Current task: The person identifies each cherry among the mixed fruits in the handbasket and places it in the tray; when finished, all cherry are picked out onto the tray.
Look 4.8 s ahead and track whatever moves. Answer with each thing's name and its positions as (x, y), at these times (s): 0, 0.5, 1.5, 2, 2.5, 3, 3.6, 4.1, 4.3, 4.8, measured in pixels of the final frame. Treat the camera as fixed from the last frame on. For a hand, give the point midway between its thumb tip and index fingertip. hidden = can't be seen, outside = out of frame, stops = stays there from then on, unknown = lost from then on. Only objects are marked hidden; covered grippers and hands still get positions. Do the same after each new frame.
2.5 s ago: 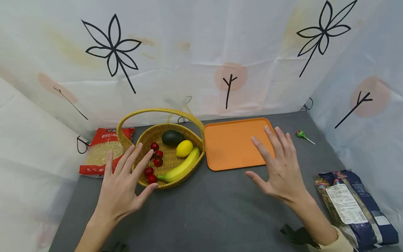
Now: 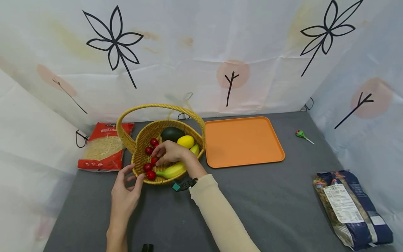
red cherry: (154, 161) (155, 162) (176, 158) (222, 139) (216, 128) (210, 129) stops
right hand: (152, 161) (153, 163) (174, 159) (219, 142) (214, 128) (208, 129) (210, 127) (213, 126) (211, 133) (177, 150)

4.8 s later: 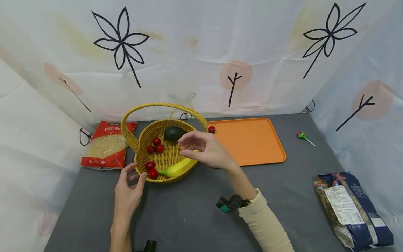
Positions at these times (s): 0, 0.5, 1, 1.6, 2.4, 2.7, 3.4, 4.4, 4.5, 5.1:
red cherry: (150, 166) (150, 166) (150, 166) (150, 166) (148, 168) (151, 163) (169, 154) (226, 127) stops
right hand: (180, 149) (154, 154) (149, 164) (149, 166) (145, 170) (147, 165) (166, 157) (223, 127) stops

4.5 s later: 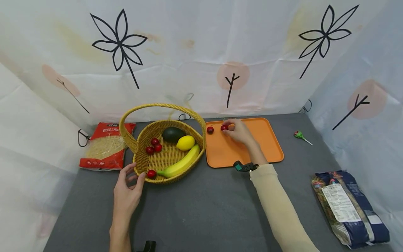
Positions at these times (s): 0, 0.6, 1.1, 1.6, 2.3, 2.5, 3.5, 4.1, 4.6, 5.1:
red cherry: (151, 174) (151, 174) (151, 174) (151, 174) (151, 174) (151, 174) (151, 173) (151, 174) (151, 167) (158, 164)
right hand: (221, 128) (221, 128) (221, 126) (210, 137) (154, 165) (148, 168) (148, 173) (149, 175) (148, 169) (156, 166)

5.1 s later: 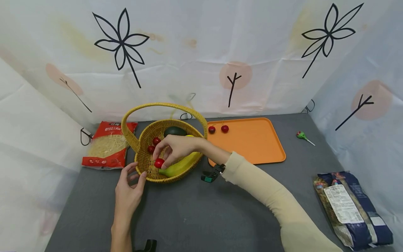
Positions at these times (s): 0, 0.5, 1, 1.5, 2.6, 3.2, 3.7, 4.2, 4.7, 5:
red cherry: (159, 163) (200, 162) (236, 129) stops
right hand: (157, 165) (199, 166) (233, 132) (234, 128) (230, 122) (194, 149) (158, 152) (151, 147) (152, 152) (153, 155)

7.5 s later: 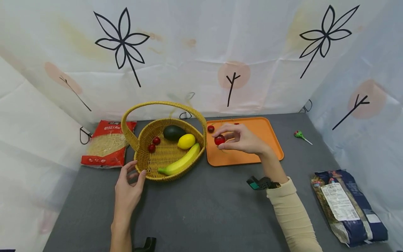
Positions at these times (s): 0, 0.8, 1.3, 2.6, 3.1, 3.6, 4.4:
right hand: (216, 143) (214, 143) (211, 143) (212, 142) (215, 134) (174, 152) (149, 150)

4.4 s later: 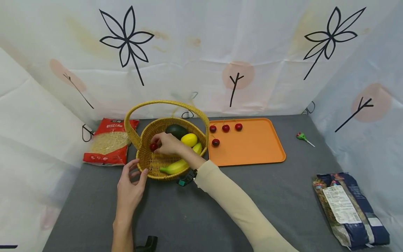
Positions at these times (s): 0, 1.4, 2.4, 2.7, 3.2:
red cherry: (154, 147) (170, 153) (236, 139) (229, 141) (229, 142)
right hand: (151, 149) (168, 156) (235, 140) (229, 142) (229, 142)

